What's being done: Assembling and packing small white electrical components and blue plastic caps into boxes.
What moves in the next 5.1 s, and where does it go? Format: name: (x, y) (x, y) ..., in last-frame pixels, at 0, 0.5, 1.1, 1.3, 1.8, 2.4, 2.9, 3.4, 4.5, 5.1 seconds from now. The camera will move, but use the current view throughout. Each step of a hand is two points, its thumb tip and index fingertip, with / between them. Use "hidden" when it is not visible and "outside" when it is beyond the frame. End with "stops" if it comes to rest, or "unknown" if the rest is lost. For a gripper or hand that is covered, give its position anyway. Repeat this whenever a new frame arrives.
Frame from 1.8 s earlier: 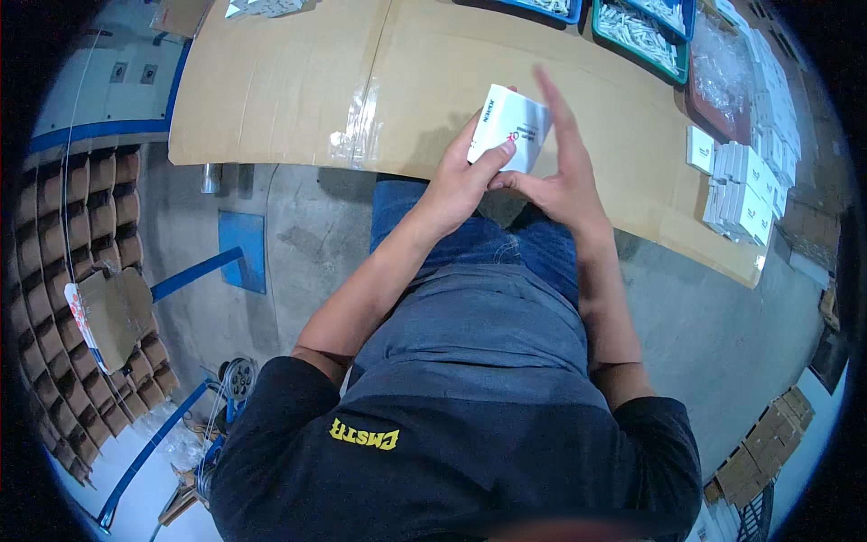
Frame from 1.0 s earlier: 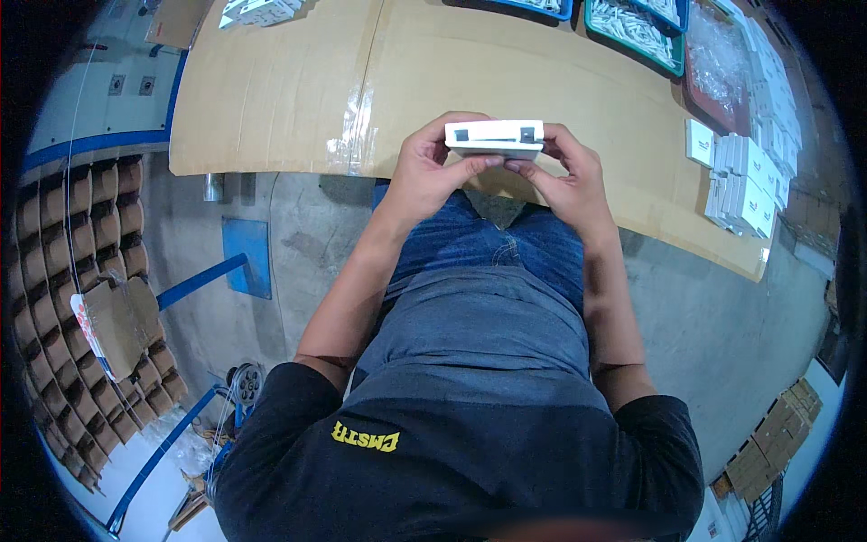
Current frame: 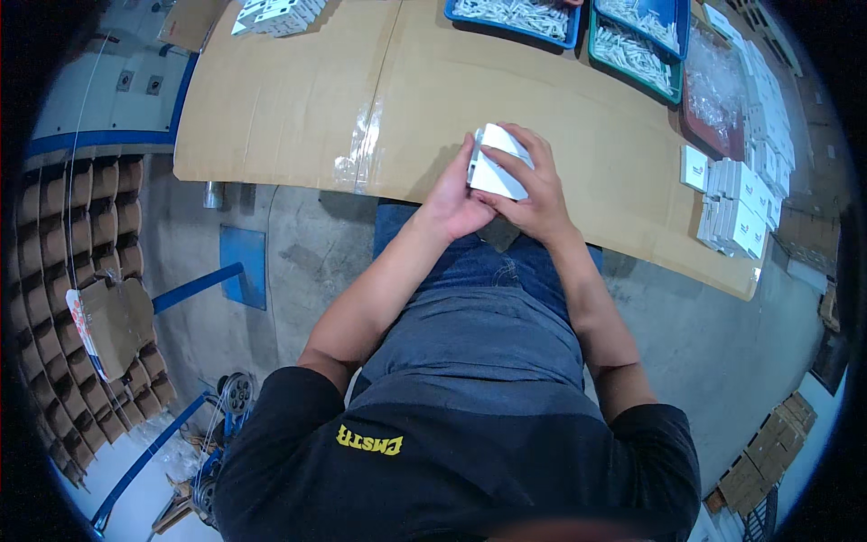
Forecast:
white plastic box base: (488, 165) (467, 135) (473, 132) (479, 131) (481, 129) (474, 124) (471, 126) (480, 133) (510, 149) (507, 150)
white square lid with logo: (504, 161) (536, 158) (539, 158) (539, 158) (539, 158) (539, 158) (539, 158) (539, 158) hidden hidden
small blue plastic connector: hidden hidden hidden hidden outside outside (653, 51) (542, 101) (502, 121) (497, 122)
left hand: (465, 134)/(509, 142) (437, 108)/(478, 100) (449, 105)/(488, 103) (453, 106)/(492, 103) (458, 103)/(497, 102) (454, 99)/(492, 96) (450, 100)/(487, 97) (452, 106)/(493, 101) (471, 115)/(523, 120) (472, 116)/(518, 121)
right hand: (483, 193)/(489, 144) (523, 178)/(533, 140) (552, 19)/(554, 3) outside outside outside (649, 56)/(674, 61) (540, 107)/(545, 88) (507, 137)/(514, 116) (501, 142)/(508, 119)

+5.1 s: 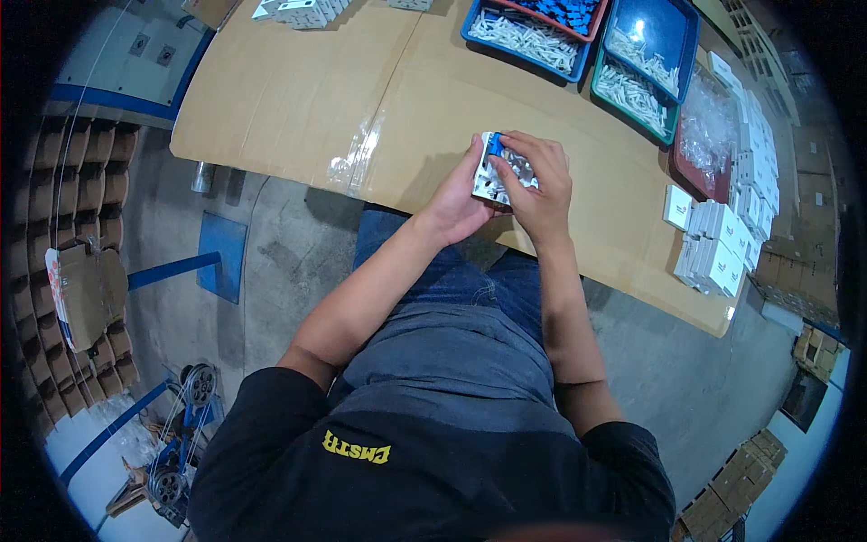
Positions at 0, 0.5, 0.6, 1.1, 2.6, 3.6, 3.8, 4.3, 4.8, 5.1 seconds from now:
white plastic box base: (501, 172) (493, 174) (490, 183) (458, 160) (491, 185) (494, 190) (493, 192) (505, 179) (511, 183) (512, 184)
white square lid with logo: hidden hidden hidden (533, 180) (508, 185) (501, 189) (499, 192) (506, 183) (511, 199) (512, 198)
small blue plastic connector: (496, 144) (488, 148) (484, 157) (439, 139) (491, 158) hidden hidden hidden hidden hidden
left hand: (473, 135)/(515, 145) (472, 143)/(511, 149) (470, 146)/(509, 152) (430, 136)/(469, 128) (477, 152)/(516, 168) (478, 156)/(513, 168) (477, 157)/(511, 167) (503, 181)/(509, 164) (496, 206)/(500, 181) (495, 209)/(501, 183)
right hand: (497, 163)/(507, 142) (492, 171)/(494, 151) (491, 177)/(492, 156) (524, 204)/(535, 167) (492, 212)/(503, 164) (488, 223)/(494, 175) (487, 225)/(489, 178) (497, 205)/(534, 156) (507, 215)/(518, 190) (511, 217)/(519, 190)

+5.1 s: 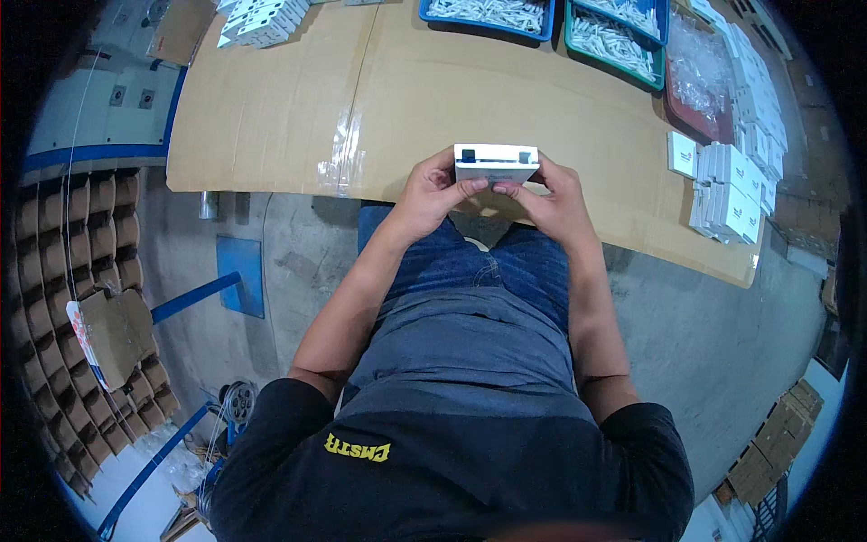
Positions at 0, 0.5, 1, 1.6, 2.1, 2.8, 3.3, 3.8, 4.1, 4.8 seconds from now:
white plastic box base: (496, 156) (505, 161) (501, 163) (486, 149) (492, 148) outside outside outside outside hidden
white square lid with logo: (496, 171) (505, 173) (501, 172) (499, 153) (490, 156) outside outside outside outside hidden
left hand: (483, 185)/(486, 157) (485, 185)/(487, 148) (484, 182)/(483, 154) (475, 152)/(466, 132) (374, 111)/(372, 103) (336, 102)/(322, 100) (341, 109)/(324, 102) (343, 112)/(325, 102) (342, 111)/(325, 104) (335, 95)/(330, 99)
right hand: (501, 190)/(505, 161) (509, 184)/(516, 154) (506, 185)/(514, 158) (484, 178)/(508, 133) (496, 161)/(499, 136) outside outside outside outside (428, 49)/(437, 52)

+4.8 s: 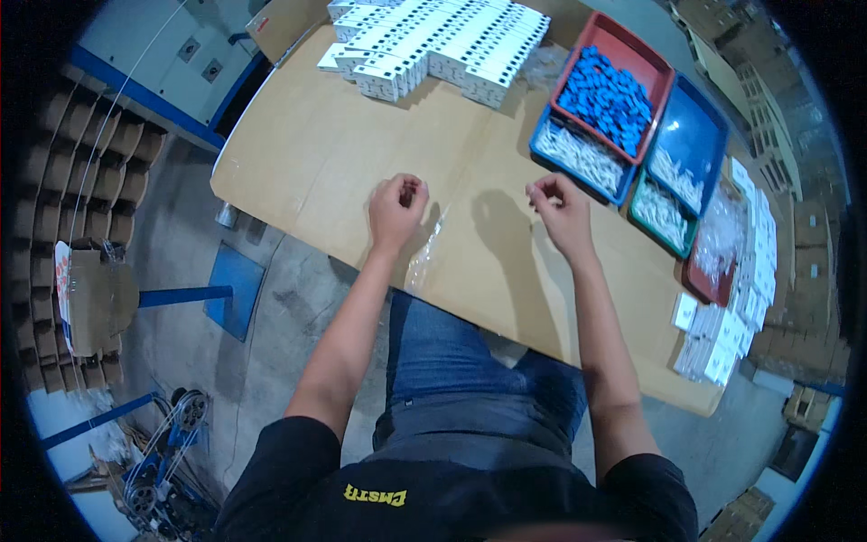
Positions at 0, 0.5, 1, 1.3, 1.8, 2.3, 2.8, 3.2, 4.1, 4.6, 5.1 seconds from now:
white plastic box with lid: (685, 312) (685, 312) (685, 312) (685, 312) (669, 319) (668, 327) (648, 315) (595, 325) (610, 323) (606, 323) (598, 321)
left hand: (422, 186)/(414, 187) (406, 166)/(408, 165) (531, 341)/(525, 351) (528, 338)/(525, 353) (530, 335)/(537, 350) (586, 327)/(589, 323) (590, 302)/(591, 300) (592, 293)/(596, 311) (601, 306)/(602, 303) (595, 308)/(594, 291) (589, 308)/(587, 278)
right hand: (529, 186)/(532, 190) (552, 289)/(552, 289) (657, 320)/(665, 316) (655, 320)/(675, 315) (656, 314)/(670, 323) (641, 322)/(687, 327) (617, 325)/(663, 306) (579, 335)/(606, 294) (596, 345)/(612, 298) (599, 348)/(609, 301) (604, 346)/(604, 293)

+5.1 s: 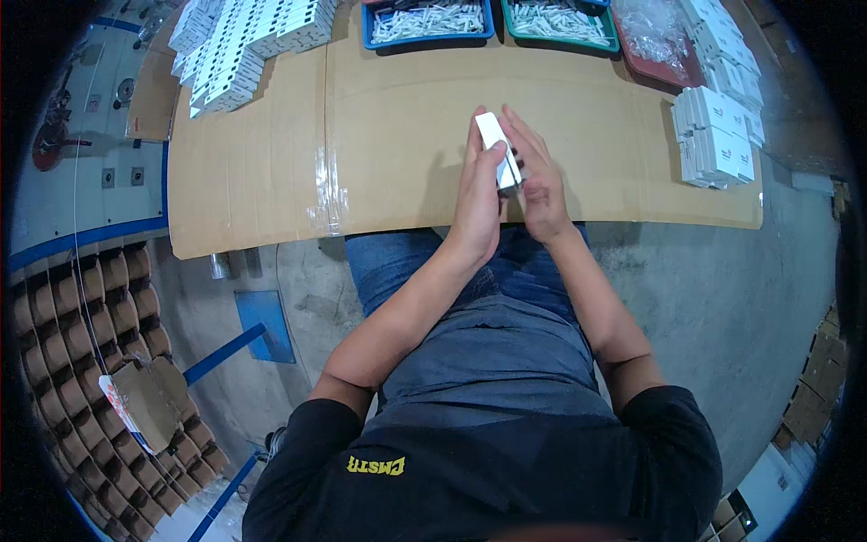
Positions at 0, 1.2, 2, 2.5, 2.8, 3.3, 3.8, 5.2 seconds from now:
white plastic box with lid: (499, 150) (505, 157) (503, 158) (498, 157) (497, 155) (476, 156) (477, 158) (457, 160)
left hand: (497, 146)/(491, 119) (496, 149)/(522, 158) (495, 154)/(521, 166) (487, 151)/(515, 158) (477, 148)/(501, 148) (465, 145)/(491, 145) (461, 148)/(494, 151) (447, 149)/(480, 151)
right hand: (528, 176)/(508, 121) (497, 196)/(506, 123) (511, 192)/(507, 132) (514, 178)/(501, 129) (518, 160)/(497, 128) (478, 195)/(482, 134) (484, 182)/(482, 137) (475, 187)/(471, 152)

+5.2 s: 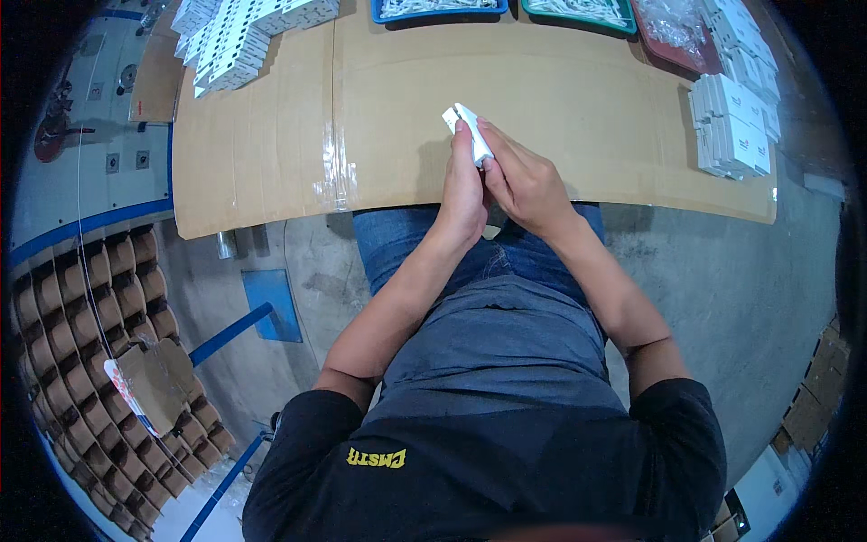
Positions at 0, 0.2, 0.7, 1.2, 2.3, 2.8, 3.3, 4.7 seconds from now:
white plastic box with lid: (469, 134) (470, 134) (468, 135) (483, 133) (521, 149) (523, 145) (506, 141) (485, 134)
left hand: (459, 123)/(493, 126) (456, 123)/(492, 127) (455, 121)/(493, 126) (440, 107)/(489, 126) (516, 185)/(526, 118) (513, 188)/(525, 117) (492, 129)/(509, 125) (474, 129)/(487, 126)
right hand: (487, 162)/(483, 126) (488, 162)/(484, 125) (490, 156)/(484, 122) (511, 156)/(504, 131) (534, 136)/(521, 107) (531, 151)/(529, 101) (505, 175)/(508, 108) (501, 170)/(508, 111)

